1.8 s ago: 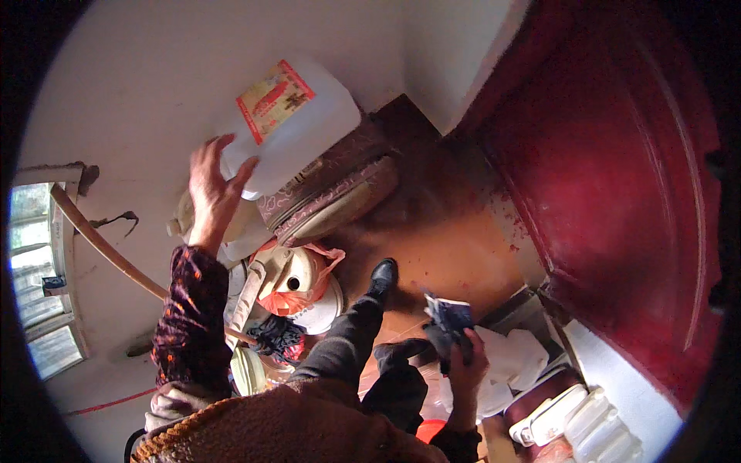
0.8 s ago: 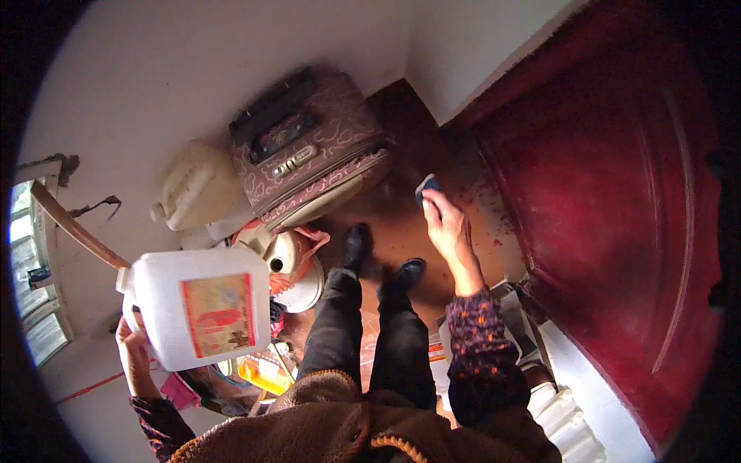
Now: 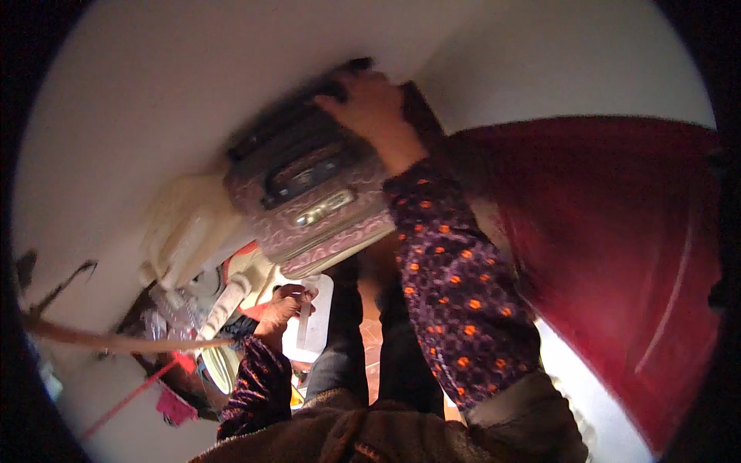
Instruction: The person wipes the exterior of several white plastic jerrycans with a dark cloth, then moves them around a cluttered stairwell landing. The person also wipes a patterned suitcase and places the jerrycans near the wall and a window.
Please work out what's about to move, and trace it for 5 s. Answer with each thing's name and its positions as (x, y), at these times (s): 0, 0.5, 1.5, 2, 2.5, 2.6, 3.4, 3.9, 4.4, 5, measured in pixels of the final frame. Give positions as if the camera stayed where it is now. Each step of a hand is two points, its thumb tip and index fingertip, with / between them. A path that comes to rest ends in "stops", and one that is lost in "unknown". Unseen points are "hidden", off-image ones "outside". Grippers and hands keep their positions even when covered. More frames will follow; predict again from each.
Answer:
white jerrycan with red and yellow label: (308, 318) (296, 322) (382, 287) (408, 305) (403, 253) (416, 253) (431, 258) (346, 250) (351, 245) (338, 235)
patterned brown suitcase: (313, 179) (333, 209) (435, 196) (447, 220) (478, 229) (485, 226) (502, 202) stops
dark blue cloth: (353, 72) (386, 138) (524, 219) (534, 252) (541, 267) (551, 263) (540, 286) (407, 190) (386, 130) (363, 139)
left hand: (308, 293)/(305, 289) (300, 289)/(298, 283) (403, 225)/(386, 215) (431, 266)/(414, 248) (464, 246)/(447, 229) (475, 241)/(458, 226) (435, 239)/(417, 222) (324, 257)/(320, 255) (333, 265)/(331, 264) (327, 260)/(323, 254)
right hand: (319, 96)/(337, 77) (367, 158)/(381, 157) (520, 216)/(521, 222) (532, 253)/(532, 258) (539, 274)/(539, 276) (548, 266)/(547, 269) (556, 283)/(550, 276) (403, 197)/(415, 194) (381, 123)/(391, 113) (363, 132)/(364, 121)

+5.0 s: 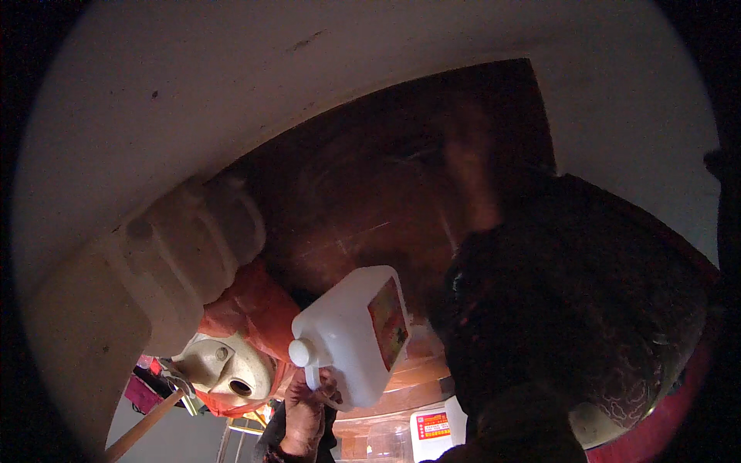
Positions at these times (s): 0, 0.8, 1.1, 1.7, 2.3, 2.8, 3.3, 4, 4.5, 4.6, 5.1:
white jerrycan with red and yellow label: (353, 336) (336, 341) (336, 331) (363, 339) (360, 332) (356, 337) (378, 379) (348, 382) (342, 374) (343, 364) (338, 364)
dark blue cloth: (426, 141) (332, 201) (300, 224) (384, 163) (438, 143) (340, 182) (373, 201) (289, 189) (318, 176) (323, 173) (299, 174)
left hand: (329, 384)/(324, 372) (340, 389)/(334, 378) (344, 391)/(338, 377) (369, 399)/(367, 388) (362, 391)/(361, 382) (357, 396)/(354, 377) (394, 434)/(393, 419) (391, 435)/(387, 421) (380, 424)/(373, 412) (378, 420)/(370, 410) (375, 415)/(369, 402)
right hand: (429, 128)/(436, 109) (334, 151)/(335, 134) (330, 194)/(325, 177) (357, 176)/(357, 153) (451, 125)/(462, 103) (333, 204)/(335, 184) (354, 224)/(363, 205) (256, 216)/(258, 195) (251, 192)/(251, 173) (259, 182)/(259, 162) (264, 200)/(260, 183)

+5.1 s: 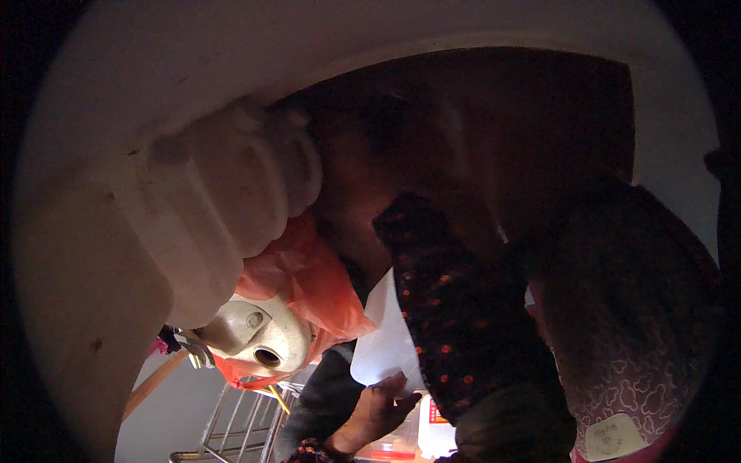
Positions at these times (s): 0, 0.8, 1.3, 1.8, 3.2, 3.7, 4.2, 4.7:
white jerrycan with red and yellow label: (384, 338) (429, 385) (428, 371) (420, 374) (410, 411) (406, 399) (414, 401) (418, 397)
dark blue cloth: (376, 119) (449, 155) (431, 220) (416, 291) (414, 330) (488, 265) (535, 194) (450, 268)
left hand: (416, 398)/(412, 383) (434, 440)/(436, 423) (428, 434)/(432, 420) (424, 439)/(427, 426) (398, 458)/(401, 451) (396, 455)/(396, 443) (399, 454)/(402, 447) (407, 453)/(411, 444)
right hand: (330, 141)/(327, 122) (455, 164)/(447, 146) (460, 227)/(450, 217) (432, 288)/(425, 282) (405, 322)/(400, 321) (470, 291)/(478, 276) (519, 208)/(523, 191) (455, 255)/(451, 242)

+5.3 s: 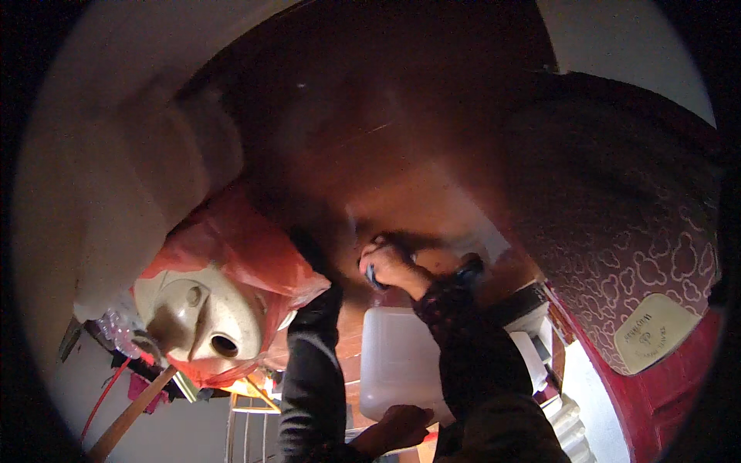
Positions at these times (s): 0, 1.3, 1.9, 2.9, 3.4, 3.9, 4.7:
white jerrycan with red and yellow label: (402, 362) (431, 280) (476, 36) (469, 26) stops
dark blue cloth: (376, 266) hidden (418, 307) stops
plain cream jerrycan: hidden (37, 271) (37, 271) (37, 271) (46, 253) (164, 399) (223, 407)
left hand: (424, 432)/(428, 420) (265, 320)/(307, 359) (364, 128)/(354, 125) (174, 461)/(166, 452) unknown
right hand: (368, 263)/(356, 260) (487, 339)/(418, 296) (495, 88)/(468, 78) (418, 282)/(418, 253) (380, 352)/(370, 318) (426, 377)/(404, 327) (376, 314)/(378, 286)

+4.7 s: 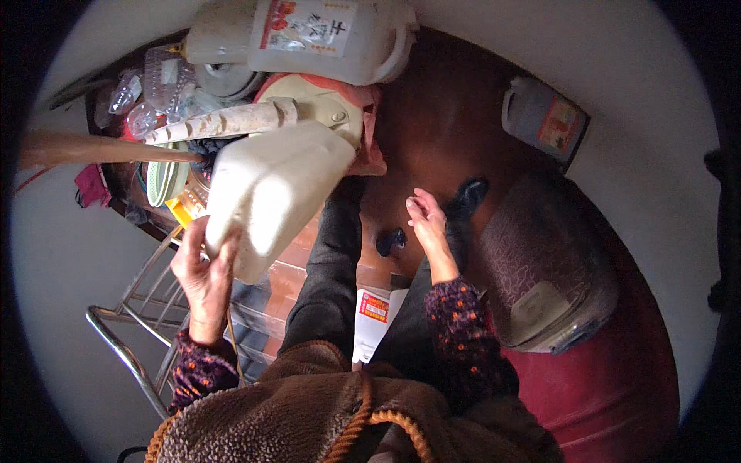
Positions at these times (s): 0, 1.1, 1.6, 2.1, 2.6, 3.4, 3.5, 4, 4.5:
dark blue cloth: (390, 241) (443, 194) (371, 220) (333, 162) (329, 230) (420, 173) (423, 166) (327, 219) (319, 219)
plain cream jerrycan: (278, 191) (304, 234) (315, 201) (314, 187) (318, 183) (298, 201) (295, 207) (308, 212) (327, 167)
left hand: (232, 236)/(217, 220) (299, 258)/(299, 241) (280, 231)/(267, 205) (305, 201)/(305, 195) (282, 186)/(285, 192) (238, 257)/(244, 254) (268, 285)/(265, 273) (275, 274)/(277, 263) (272, 226)/(273, 223)
right hand: (407, 202)/(414, 191) (441, 203)/(446, 184) (352, 244)/(372, 199) (334, 183)/(331, 146) (338, 255)/(326, 225) (425, 162)/(430, 155) (424, 175)/(426, 163) (335, 236)/(323, 203) (319, 251)/(305, 219)

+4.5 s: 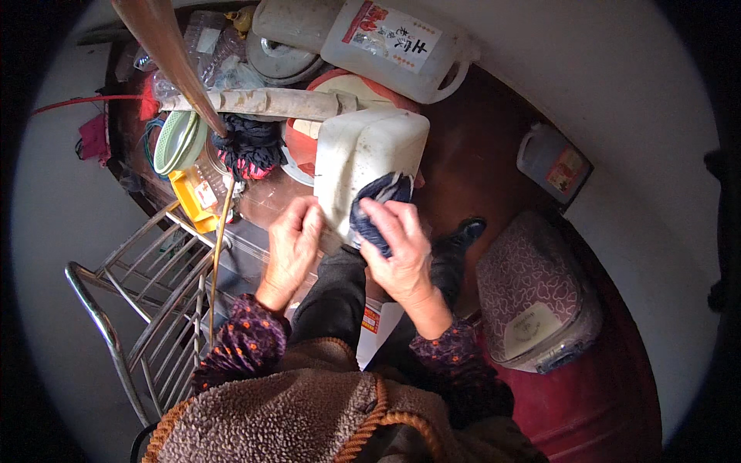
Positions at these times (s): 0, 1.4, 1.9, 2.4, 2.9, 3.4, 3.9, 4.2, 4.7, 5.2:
dark blue cloth: (377, 208) (472, 119) (413, 150) (408, 144) (445, 150) (441, 212) (424, 260) (453, 248) (447, 251) (451, 225)
plain cream jerrycan: (366, 168) (398, 161) (385, 199) (356, 182) (327, 202) (342, 187) (498, 175) (559, 175) (570, 170) (572, 169)
left hand: (321, 208)/(319, 206) (379, 205)/(365, 188) (361, 217)/(363, 204) (318, 212)/(316, 198) (263, 244)/(258, 240) (219, 218)/(217, 185) (424, 162)/(416, 143) (532, 148)/(529, 145) (553, 147)/(549, 140) (551, 262)/(566, 241)
right hand: (366, 240)/(367, 205) (464, 151)/(468, 122) (426, 180)/(412, 153) (419, 180)/(416, 145) (446, 153)/(456, 128) (449, 210)/(446, 195) (430, 254)/(427, 251) (462, 241)/(440, 253) (451, 249)/(444, 244) (459, 241)/(453, 236)

